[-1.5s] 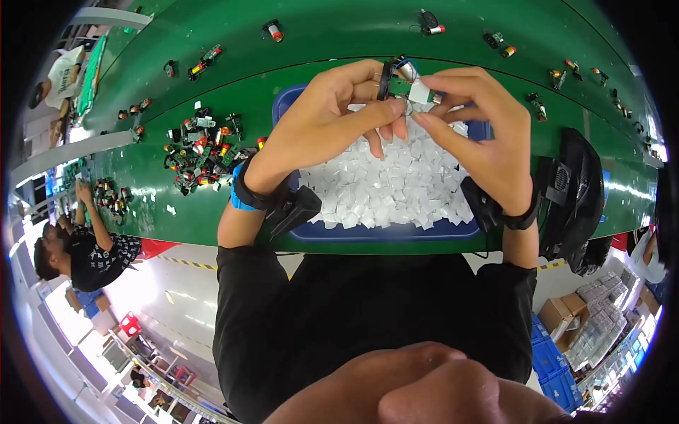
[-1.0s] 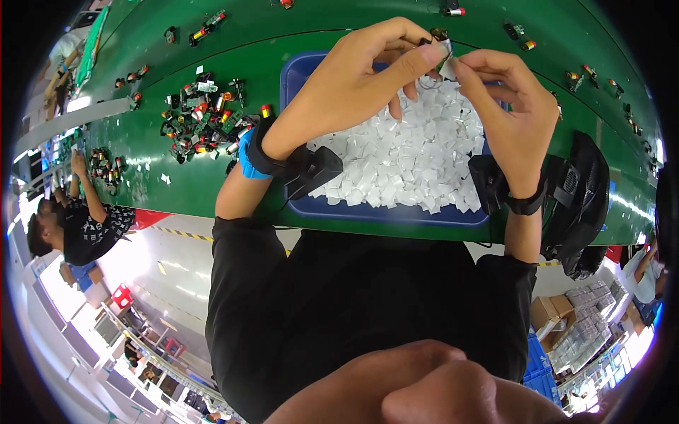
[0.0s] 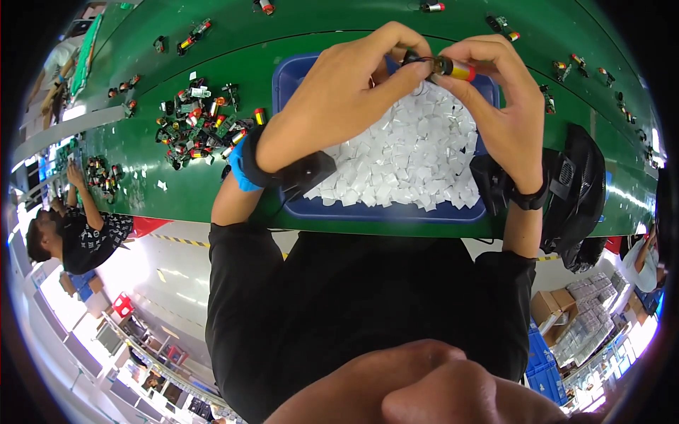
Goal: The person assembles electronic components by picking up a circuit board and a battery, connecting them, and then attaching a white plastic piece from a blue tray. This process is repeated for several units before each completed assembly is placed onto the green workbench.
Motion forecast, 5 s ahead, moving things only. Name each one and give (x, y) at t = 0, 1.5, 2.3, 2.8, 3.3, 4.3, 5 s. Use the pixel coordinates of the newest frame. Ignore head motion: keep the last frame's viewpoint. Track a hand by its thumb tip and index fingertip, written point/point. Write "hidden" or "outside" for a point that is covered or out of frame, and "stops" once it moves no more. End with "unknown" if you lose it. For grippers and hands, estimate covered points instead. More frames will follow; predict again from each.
battery and circuit board assembly: (440, 67) (441, 63) (477, 70) (471, 82) outside (278, 1) (278, 1)
battery and circuit board assembly: (431, 5) (431, 5) (431, 5) (431, 5) (431, 5) (371, 5) (446, 55)
left hand: (411, 65)/(417, 55) (425, 97)/(434, 60) (427, 88)/(431, 41) (422, 87)/(439, 51) (388, 20)/outside (377, 11)/outside (409, 85)/(437, 32)
right hand: (445, 81)/(451, 53) (456, 83)/(461, 77) (453, 86)/(452, 70) (450, 84)/(432, 78) (437, 74)/(427, 57) (437, 70)/(436, 50) (443, 69)/(449, 42)

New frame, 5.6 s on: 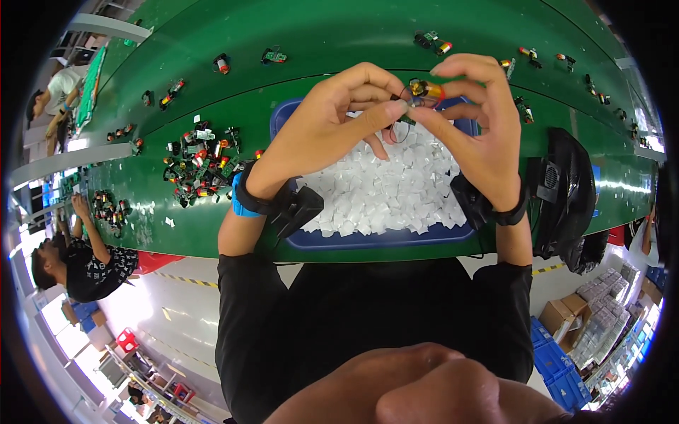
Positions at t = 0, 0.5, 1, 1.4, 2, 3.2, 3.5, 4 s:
battery and circuit board assembly: (415, 99) (397, 87) (408, 93) (407, 108) (396, 105) (403, 93) (409, 100) (408, 97)
left hand: (393, 112)/(403, 95) (390, 92)/(391, 86) (392, 99)/(389, 84) (391, 110)/(392, 94) (393, 99)/(409, 87) (398, 111)/(402, 75) (400, 113)/(404, 78) (406, 119)/(407, 80)
right hand: (424, 108)/(439, 68) (427, 115)/(433, 106) (441, 84)/(438, 62) (420, 121)/(417, 94) (425, 129)/(417, 117) (424, 110)/(423, 89) (426, 113)/(422, 95) (429, 110)/(425, 96)

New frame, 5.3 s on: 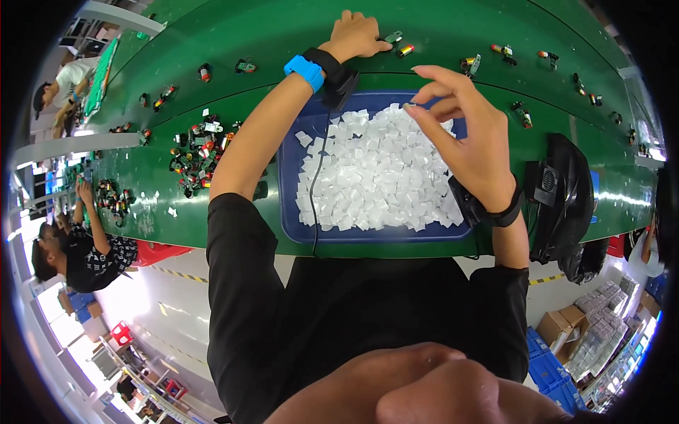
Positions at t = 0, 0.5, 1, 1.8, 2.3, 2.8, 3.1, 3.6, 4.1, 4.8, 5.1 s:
battery and circuit board assembly: (397, 43) (394, 38) (403, 81) (394, 81) (399, 104) (412, 100) (401, 98) (389, 96) (391, 70) (393, 75) (348, 38)
left hand: (385, 42)/(366, 29) (391, 35)/(388, 31) (388, 90)/(395, 76) (388, 90)/(390, 79) (392, 105)/(390, 91) (398, 117)/(399, 100) (393, 98)/(405, 88) (393, 120)/(405, 97) (398, 95)/(401, 64) (403, 100)/(405, 71) (357, 48)/(348, 34)
right hand: (418, 111)/(419, 73) (428, 95)/(428, 66) (431, 95)/(427, 80) (412, 105)/(416, 93) (419, 100)/(414, 70) (424, 116)/(424, 86) (421, 122)/(419, 102) (423, 114)/(421, 105) (427, 103)/(437, 82) (421, 96)/(411, 82) (413, 95)/(406, 74)

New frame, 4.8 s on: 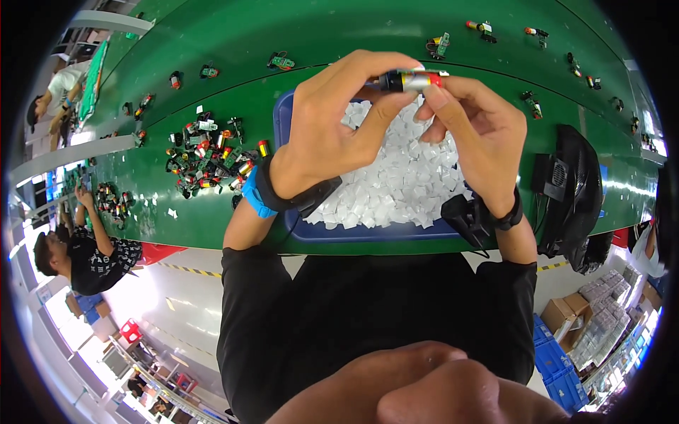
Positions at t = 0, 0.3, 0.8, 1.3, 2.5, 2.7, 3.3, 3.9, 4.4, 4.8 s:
battery and circuit board assembly: (411, 81) (348, 28) (271, 45) stops
battery and circuit board assembly: hidden hidden hidden (230, 134) (417, 80) (426, 73) (421, 82) (425, 100) (421, 106) (414, 110)
left hand: (412, 95)/(414, 63) (357, 36)/(347, 21) (238, 114)/(237, 94) (229, 132)/(228, 113) (402, 103)/(412, 54) (408, 99)/(411, 53) (406, 80)/(412, 70) (407, 110)/(406, 86) (408, 112)/(412, 97) (409, 97)/(415, 104)
right hand: (431, 92)/(419, 75) (422, 90)/(413, 65) (432, 99)/(422, 71) (430, 102)/(421, 78) (435, 115)/(418, 98) (436, 112)/(417, 98) (436, 118)/(417, 113) (435, 111)/(431, 81) (444, 116)/(439, 98) (440, 121)/(430, 108)

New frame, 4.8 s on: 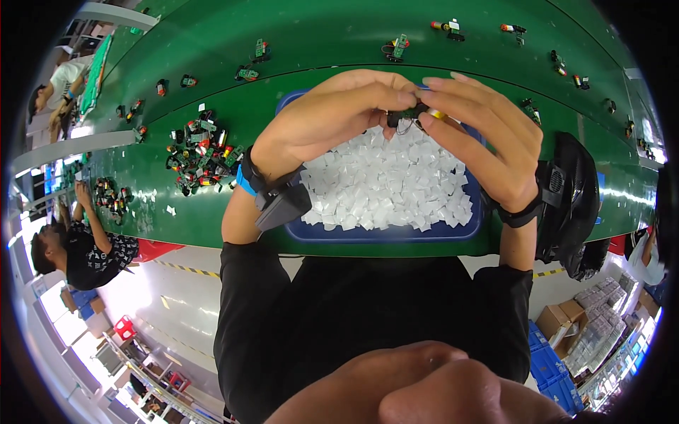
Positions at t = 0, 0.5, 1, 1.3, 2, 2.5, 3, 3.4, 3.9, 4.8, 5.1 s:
battery and circuit board assembly: (416, 113) (393, 118) (411, 95) (418, 93) (409, 91) (420, 86) (429, 80) (429, 93) (313, 34) (303, 35) (303, 35)
battery and circuit board assembly: (397, 48) (397, 48) (397, 48) (397, 48) (397, 48) (397, 48) (397, 48) (397, 48) (397, 48) (414, 91) (408, 88)
left hand: (411, 101)/(417, 108) (397, 90)/(411, 94) (404, 95)/(406, 87) (412, 90)/(419, 76) (405, 107)/(420, 78) (419, 104)/(423, 70) (412, 99)/(415, 62) (413, 98)/(424, 74) (315, 32)/(305, 25) (401, 95)/(399, 79) (401, 90)/(403, 83)
right hand: (441, 125)/(432, 112) (423, 135)/(420, 129) (439, 111)/(434, 94) (437, 106)/(436, 94) (437, 110)/(437, 98) (445, 103)/(464, 80) (441, 98)/(444, 78) (438, 98)/(431, 84) (434, 98)/(432, 69) (429, 97)/(427, 85) (435, 103)/(431, 98)

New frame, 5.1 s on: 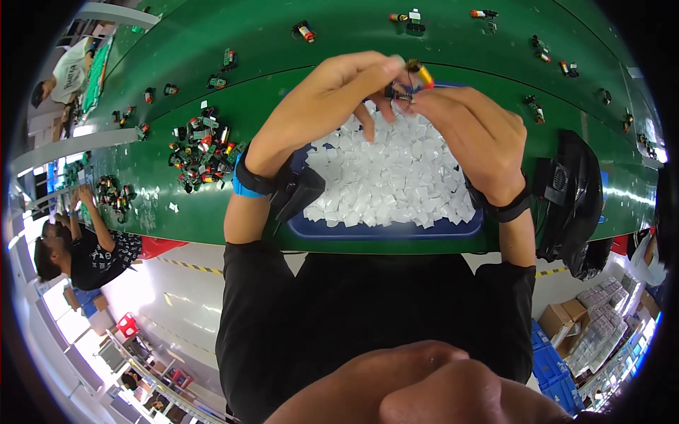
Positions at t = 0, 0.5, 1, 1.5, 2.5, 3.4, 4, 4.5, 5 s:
battery and circuit board assembly: (410, 83) (412, 71) (425, 89) (406, 92) (423, 70) (416, 68) (300, 39) stops
battery and circuit board assembly: (408, 21) (408, 21) (408, 21) (408, 21) (408, 21) (408, 21) (385, 24) (427, 94) (414, 60)
left hand: (403, 85)/(405, 78) (398, 83)/(405, 71) (406, 100)/(409, 81) (398, 80)/(418, 70) (413, 87)/(421, 50) (409, 74)/(412, 54) (386, 22)/(377, 8) (404, 92)/(416, 70) (402, 82)/(410, 58)
right hand: (438, 98)/(433, 93) (447, 81)/(444, 64) (435, 100)/(430, 71) (428, 112)/(426, 93) (436, 94)/(434, 75) (426, 85)/(423, 77) (435, 88)/(432, 69) (438, 102)/(433, 82) (439, 95)/(441, 83)

